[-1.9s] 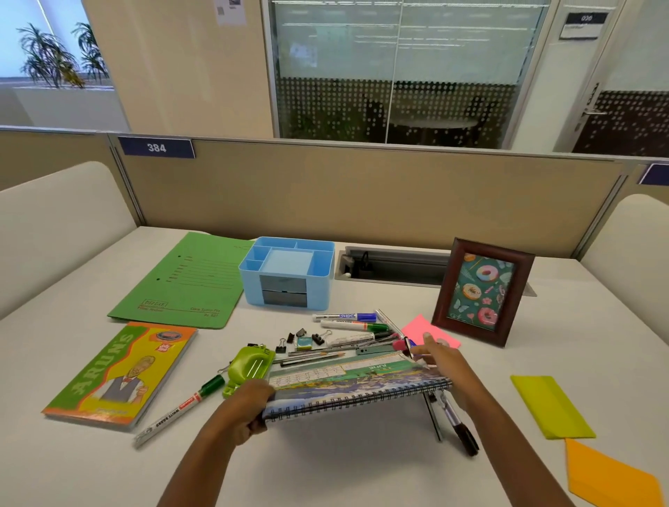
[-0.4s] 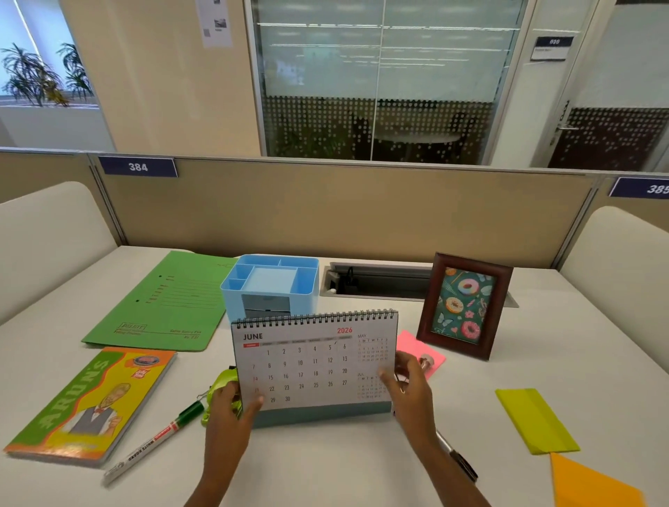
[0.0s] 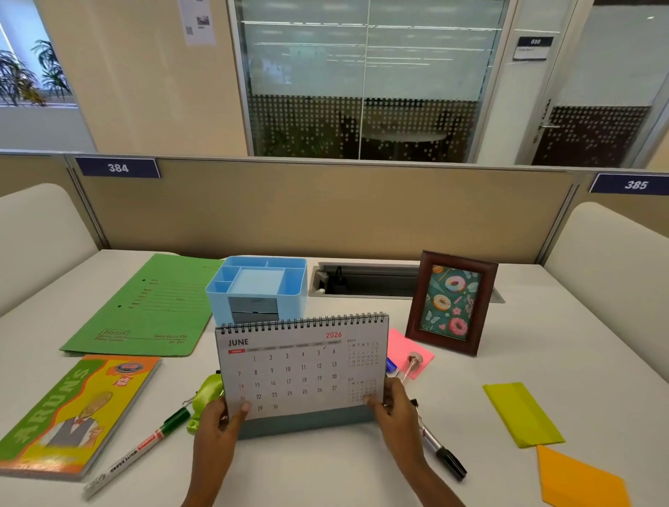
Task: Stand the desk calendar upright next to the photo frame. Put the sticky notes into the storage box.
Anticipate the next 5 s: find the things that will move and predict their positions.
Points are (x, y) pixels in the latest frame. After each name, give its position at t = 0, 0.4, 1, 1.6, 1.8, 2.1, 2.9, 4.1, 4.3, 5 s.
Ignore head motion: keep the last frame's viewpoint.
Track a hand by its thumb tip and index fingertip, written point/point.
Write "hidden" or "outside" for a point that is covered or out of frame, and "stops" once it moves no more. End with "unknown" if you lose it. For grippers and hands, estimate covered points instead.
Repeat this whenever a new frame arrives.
spiral desk calendar: (303, 374) (317, 355) (472, 335) (577, 351) (574, 348) (569, 348) (569, 349) (582, 343) stops
yellow-green sticky note pad: (523, 414) (523, 414) (523, 414) (523, 414) (523, 414) (523, 414) (523, 414) (513, 402) (513, 409) (369, 327)
left hand: (246, 403)/(242, 396) (250, 378)/(252, 372) (414, 339)/(414, 331) (517, 337)/(517, 328) (516, 331)/(517, 324) (513, 331)/(510, 325) (506, 333)/(500, 326) (337, 377)/(330, 367) (268, 385)/(263, 371) (184, 362)/(184, 361)
right hand: (364, 396)/(374, 385) (377, 385)/(386, 361) (539, 381)/(558, 366) (654, 390)/(667, 372) (645, 381)/(657, 367) (636, 378)/(647, 364) (638, 374)/(644, 367) (505, 411)/(544, 398) (497, 421)/(547, 413) (375, 324)/(381, 321)

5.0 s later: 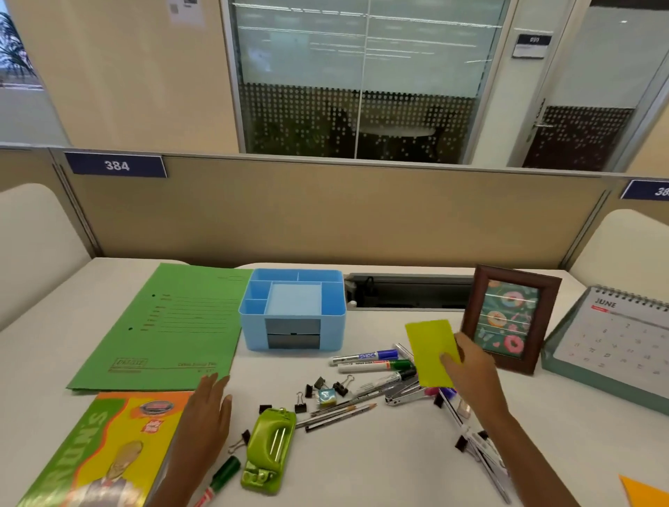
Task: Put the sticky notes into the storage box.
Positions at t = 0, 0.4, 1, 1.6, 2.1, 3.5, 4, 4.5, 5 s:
yellow-green sticky note pad: (433, 352) (351, 275) (317, 274) (317, 280) stops
pink sticky note pad: (465, 373) (465, 373) (465, 373) (465, 373) (445, 366) (348, 267) (315, 265) (312, 276) (318, 275)
left hand: (223, 399)/(217, 394) (243, 375)/(243, 381) (244, 388)/(246, 377) (248, 383)/(246, 374) (249, 384)/(249, 362) (249, 386)/(248, 377) stops
right hand: (443, 351)/(446, 345) (362, 281)/(361, 247) (331, 269)/(326, 268) (427, 343)/(415, 334) (453, 376)/(461, 384) (354, 265)/(358, 256) (336, 262)/(331, 262) (333, 281)/(321, 274) (373, 328)/(365, 312)

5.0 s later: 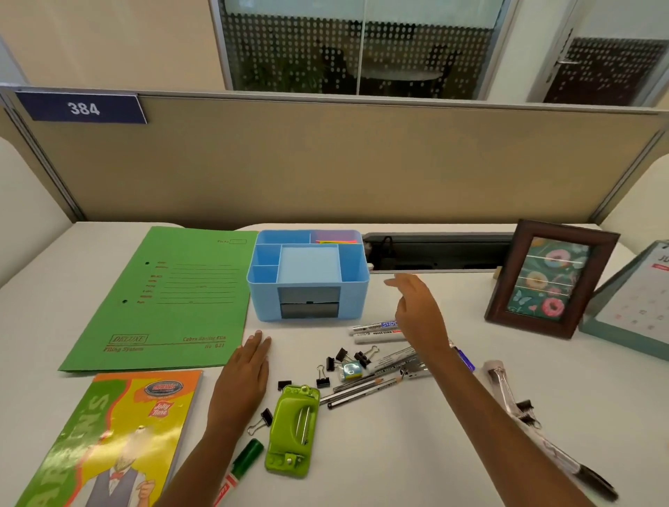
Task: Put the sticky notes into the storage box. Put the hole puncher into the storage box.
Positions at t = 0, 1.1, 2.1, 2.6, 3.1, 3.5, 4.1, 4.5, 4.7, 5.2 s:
orange sticky note pad: hidden outside (657, 423) (449, 339) (349, 246) (342, 218) (330, 239) stops
left hand: (265, 361)/(264, 350) (443, 443)/(412, 441) (400, 406)/(375, 395) (268, 361)/(261, 344) (253, 356)/(244, 360) (263, 348)/(252, 335) (265, 348)/(255, 336) (263, 360)/(253, 344) (261, 361)/(255, 348) (260, 361)/(258, 350)
right hand: (402, 295)/(391, 277) outside (661, 397)/(665, 402) (446, 310)/(438, 298) (380, 228)/(373, 227) (370, 205)/(366, 207) (357, 243)/(347, 236) (307, 362)/(295, 358) (293, 398)/(284, 380) (311, 412)/(312, 402)

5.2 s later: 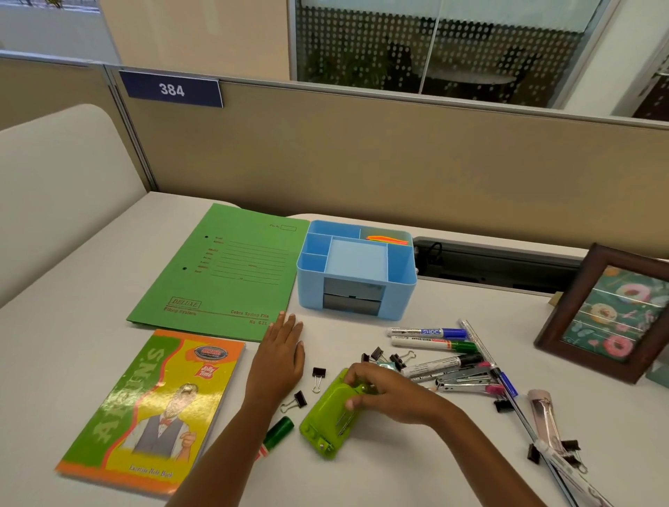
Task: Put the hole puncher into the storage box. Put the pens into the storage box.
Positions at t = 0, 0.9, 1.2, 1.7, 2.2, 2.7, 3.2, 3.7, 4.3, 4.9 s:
green hole puncher: (334, 414) (353, 204) (348, 217) (342, 222) (329, 227) (338, 229) stops
white marker with green cap: (274, 437) (274, 437) (274, 437) (274, 437) (274, 437) (274, 437) (256, 456) (277, 461) (434, 256) (415, 277)
left hand: (298, 344)/(296, 334) (299, 346)/(298, 331) (300, 347)/(299, 330) (301, 347)/(298, 329) (300, 346)/(297, 330) (300, 346)/(298, 332) (293, 345)/(298, 320) (288, 358)/(289, 346) (293, 363)/(293, 346) (294, 355)/(292, 339)
right hand: (343, 402)/(346, 392) (355, 212)/(361, 181) (350, 228)/(351, 198) (343, 233)/(339, 202) (321, 242)/(333, 220) (329, 250)/(335, 231) (290, 423)/(278, 415) (319, 428)/(312, 421) (473, 255)/(464, 245) (456, 299)/(450, 290)

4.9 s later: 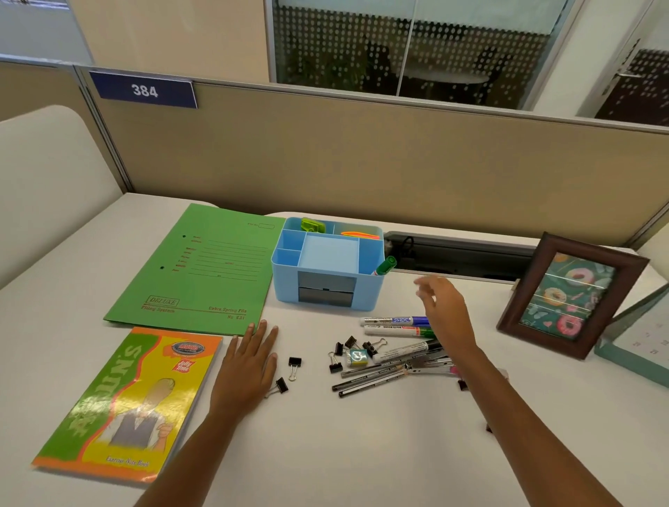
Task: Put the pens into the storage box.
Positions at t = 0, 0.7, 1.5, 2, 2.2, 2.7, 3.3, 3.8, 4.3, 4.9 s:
white marker with green cap: (399, 331) (392, 319) (388, 258) stops
white marker with blue cap: (396, 321) (396, 321) (396, 321) (396, 321) (389, 321) (413, 249) (407, 254) (402, 261) stops
white marker with black cap: (407, 350) (407, 350) (407, 350) (407, 350) (407, 350) (407, 350) (407, 350) (406, 351) (399, 335) (385, 254)
right hand: (422, 287)/(417, 280) (414, 313)/(412, 302) (406, 246)/(396, 241) (422, 319)/(417, 311) (412, 327)/(409, 312) (434, 252)/(432, 237) (403, 245)/(394, 227) (435, 330)/(423, 322) (422, 319)/(420, 316) (405, 251)/(398, 236)

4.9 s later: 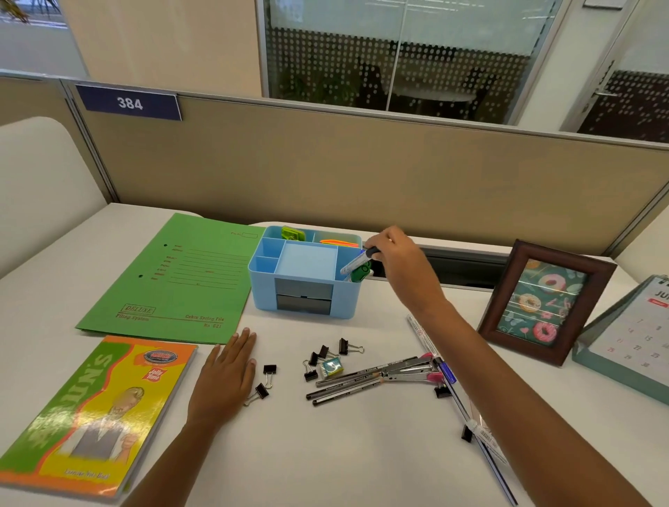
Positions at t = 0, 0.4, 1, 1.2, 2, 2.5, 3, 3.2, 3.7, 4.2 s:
white marker with black cap: (359, 260) (342, 273) stops
white marker with blue cap: (433, 350) (431, 349) (429, 347) (427, 343) (394, 253) (361, 254) (341, 255) stops
white marker with black cap: (502, 454) (502, 454) (502, 454) (502, 454) (502, 454) (502, 454) (502, 454) (502, 454) (502, 454) (520, 466)
left hand: (250, 363)/(248, 329) (251, 363)/(251, 328) (251, 362)/(248, 331) (252, 362)/(247, 330) (251, 361)/(249, 335) (249, 364)/(248, 345) (250, 362)/(249, 328) (248, 359)/(250, 332) (248, 369)/(247, 356) (271, 383)/(256, 381)
right hand: (377, 257)/(370, 243) (387, 266)/(376, 252) (445, 348)/(442, 353) (435, 349)/(439, 358) (406, 246)/(406, 246) (371, 245)/(366, 229) (365, 260)/(361, 248) (399, 285)/(392, 276) (499, 406)/(485, 399) (492, 451)/(486, 429)

